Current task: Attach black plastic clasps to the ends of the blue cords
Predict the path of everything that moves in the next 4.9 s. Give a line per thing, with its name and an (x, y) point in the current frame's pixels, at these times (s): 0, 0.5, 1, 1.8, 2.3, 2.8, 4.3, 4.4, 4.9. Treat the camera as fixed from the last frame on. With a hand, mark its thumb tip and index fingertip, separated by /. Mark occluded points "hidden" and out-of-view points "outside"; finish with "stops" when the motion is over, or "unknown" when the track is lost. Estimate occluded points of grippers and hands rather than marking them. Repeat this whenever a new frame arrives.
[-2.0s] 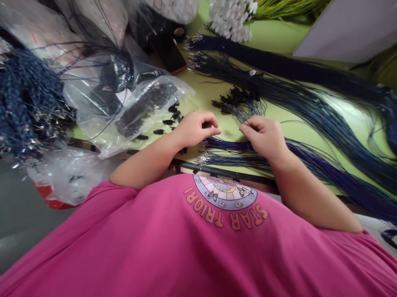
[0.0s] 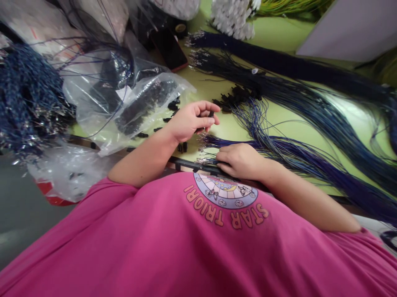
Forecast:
black plastic clasp: (211, 114) (215, 116) (221, 123) (218, 121) (220, 124) (222, 131) (211, 136) stops
blue cord: (217, 158) (227, 136) (236, 128) (236, 127) (235, 128) (230, 134) (223, 137) stops
left hand: (213, 122)/(218, 112) (217, 123)/(217, 113) (221, 126)/(225, 124) (217, 125)/(221, 119) (221, 130)/(220, 123) (223, 138)/(224, 131) (211, 144)/(215, 142) stops
right hand: (220, 164)/(223, 166) (226, 144)/(224, 141) (236, 133)/(234, 135) (240, 131)/(238, 137) (236, 131)/(234, 131) (231, 137)/(233, 144) (227, 138)/(226, 142) stops

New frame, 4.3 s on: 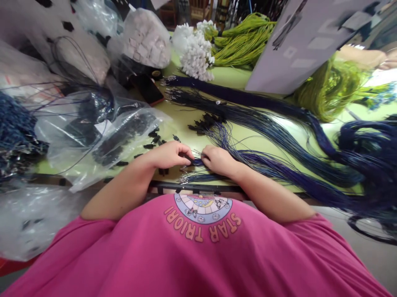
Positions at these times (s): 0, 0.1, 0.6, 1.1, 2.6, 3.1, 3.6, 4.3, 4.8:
black plastic clasp: (188, 157) (188, 157) (188, 158) (188, 155) (194, 146) (198, 152) (190, 137) (189, 144) (189, 144)
blue cord: (200, 156) (200, 155) (201, 154) (207, 148) (207, 150) (205, 150) (207, 146) hidden hidden
left hand: (189, 163)/(193, 161) (189, 163)/(193, 161) (189, 164)/(192, 162) (189, 160)/(193, 158) (195, 150)/(197, 146) (199, 156)/(201, 151) (191, 140)/(193, 136) (182, 127)/(180, 127) (184, 135)/(185, 128)
right hand: (203, 157)/(203, 160) (203, 156)/(203, 159) (204, 157)/(204, 160) (209, 148)/(211, 154) (209, 149)/(213, 155) (205, 152)/(212, 158) (210, 149)/(204, 151) (203, 158)/(201, 160) (203, 157)/(202, 159)

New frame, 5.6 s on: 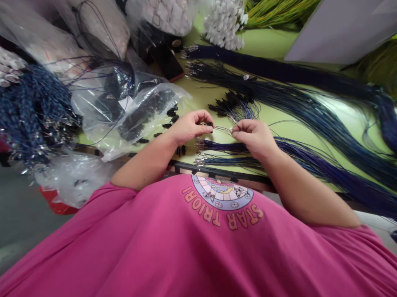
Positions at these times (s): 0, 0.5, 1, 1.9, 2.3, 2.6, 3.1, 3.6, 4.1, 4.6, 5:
black plastic clasp: (209, 125) (215, 128) (217, 129) (208, 141) (210, 141) (212, 139) (215, 129) (219, 131) (213, 121) (211, 125) (211, 125)
blue cord: (231, 130) (229, 132) (228, 131) (220, 135) (222, 134) (227, 132) (230, 129) (228, 132) (232, 125) hidden hidden
blue cord: hidden hidden hidden hidden hidden hidden hidden hidden hidden (219, 141) (223, 132)
left hand: (213, 130)/(211, 126) (214, 131)/(214, 126) (216, 135)/(214, 129) (208, 146)/(211, 144) (210, 146)/(212, 142) (210, 143)/(211, 138) (215, 133)/(212, 128) (218, 135)/(214, 129) (213, 124)/(212, 122) (207, 106)/(206, 113) (200, 120)/(200, 107)
right hand: (233, 135)/(234, 136) (231, 135)/(231, 137) (230, 135)/(231, 139) (223, 141)/(219, 142) (222, 139)/(220, 141) (229, 135)/(227, 136) (233, 131)/(230, 133) (228, 134)/(227, 138) (233, 128)/(226, 130) (220, 142)/(218, 145) (222, 137)/(219, 138)

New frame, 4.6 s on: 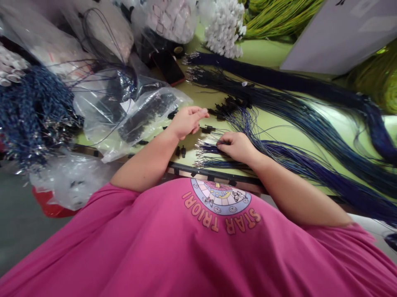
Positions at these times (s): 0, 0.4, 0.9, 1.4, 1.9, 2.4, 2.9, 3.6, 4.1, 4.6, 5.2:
black plastic clasp: hidden (200, 119) (206, 123) (213, 126) (214, 129) (215, 132) (216, 136) (217, 134) (213, 128) (216, 130) (216, 131)
blue cord: (218, 144) (222, 135) (226, 132) (227, 133) (227, 133) (226, 135) (225, 136) (225, 134) (229, 134) stops
left hand: (208, 110)/(206, 117) (200, 123)/(201, 111) (212, 128)/(207, 123) (214, 126)/(214, 126) (213, 130)/(216, 128) (215, 133)/(216, 130) (216, 139)/(218, 136) (217, 136)/(218, 133) (213, 129)/(214, 126) (215, 131)/(217, 129) (216, 132)/(217, 129)
right hand: (219, 145)/(217, 148) (221, 140)/(219, 141) (225, 136)/(224, 138) (225, 137)/(227, 141) (226, 136)/(227, 141) (225, 138)/(226, 143) (224, 138)/(225, 144) (223, 136)/(224, 141) (230, 136)/(229, 138) stops

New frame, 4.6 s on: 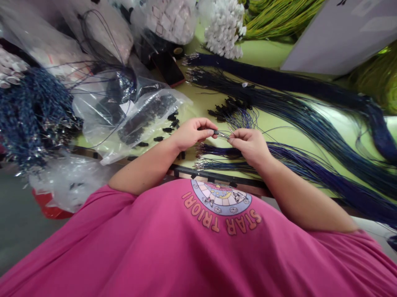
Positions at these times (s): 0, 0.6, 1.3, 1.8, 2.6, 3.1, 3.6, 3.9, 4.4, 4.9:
black plastic clasp: (215, 132) (216, 132) (217, 134) (211, 125) (209, 127) hidden hidden hidden hidden hidden
black plastic clasp: hidden hidden hidden hidden (202, 114) (213, 128) (215, 131) (214, 131) (218, 136) (214, 130)
left hand: (215, 133)/(217, 130) (215, 134)/(217, 131) (218, 135)/(217, 132) (212, 127)/(211, 124) (207, 120)/(206, 113) (213, 133)/(213, 127) (213, 133)/(216, 130) (213, 132)/(215, 129) (219, 139)/(218, 136) (214, 132)/(215, 129)
right hand: (229, 141)/(229, 144) (229, 138)/(228, 141) (229, 139)/(227, 143) (231, 132)/(225, 134) (223, 145)/(221, 146) (228, 136)/(227, 138) (230, 137)/(229, 139) (230, 137)/(229, 140) (225, 139)/(224, 142) (228, 140)/(225, 143)

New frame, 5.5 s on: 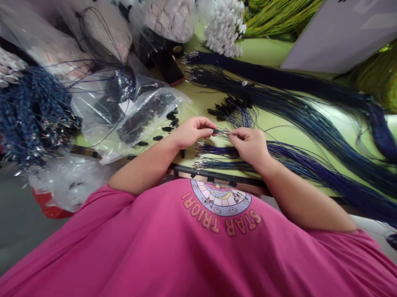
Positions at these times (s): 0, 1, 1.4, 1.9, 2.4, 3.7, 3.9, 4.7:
black plastic clasp: (215, 131) (210, 119) hidden hidden hidden hidden hidden hidden
handful of black plastic clasps: hidden (168, 128) (173, 131) (179, 135) (182, 135) (178, 122) (185, 130) (202, 126)
blue cord: hidden hidden (220, 142) (219, 140) (221, 140) (226, 132) (225, 133) (228, 135)
left hand: (215, 133)/(216, 130) (210, 121)/(212, 117) (197, 147)/(201, 132) (185, 147)/(187, 131) (190, 137)/(196, 132) (176, 112)/(185, 113) (193, 121)/(198, 117) (218, 124)/(215, 128)
right hand: (231, 136)/(227, 139) (218, 148)/(215, 148) (219, 145)/(217, 148) (220, 143)/(217, 144) (223, 143)/(220, 145) (227, 135)/(227, 139) (225, 137)/(225, 140) (230, 137)/(231, 142)

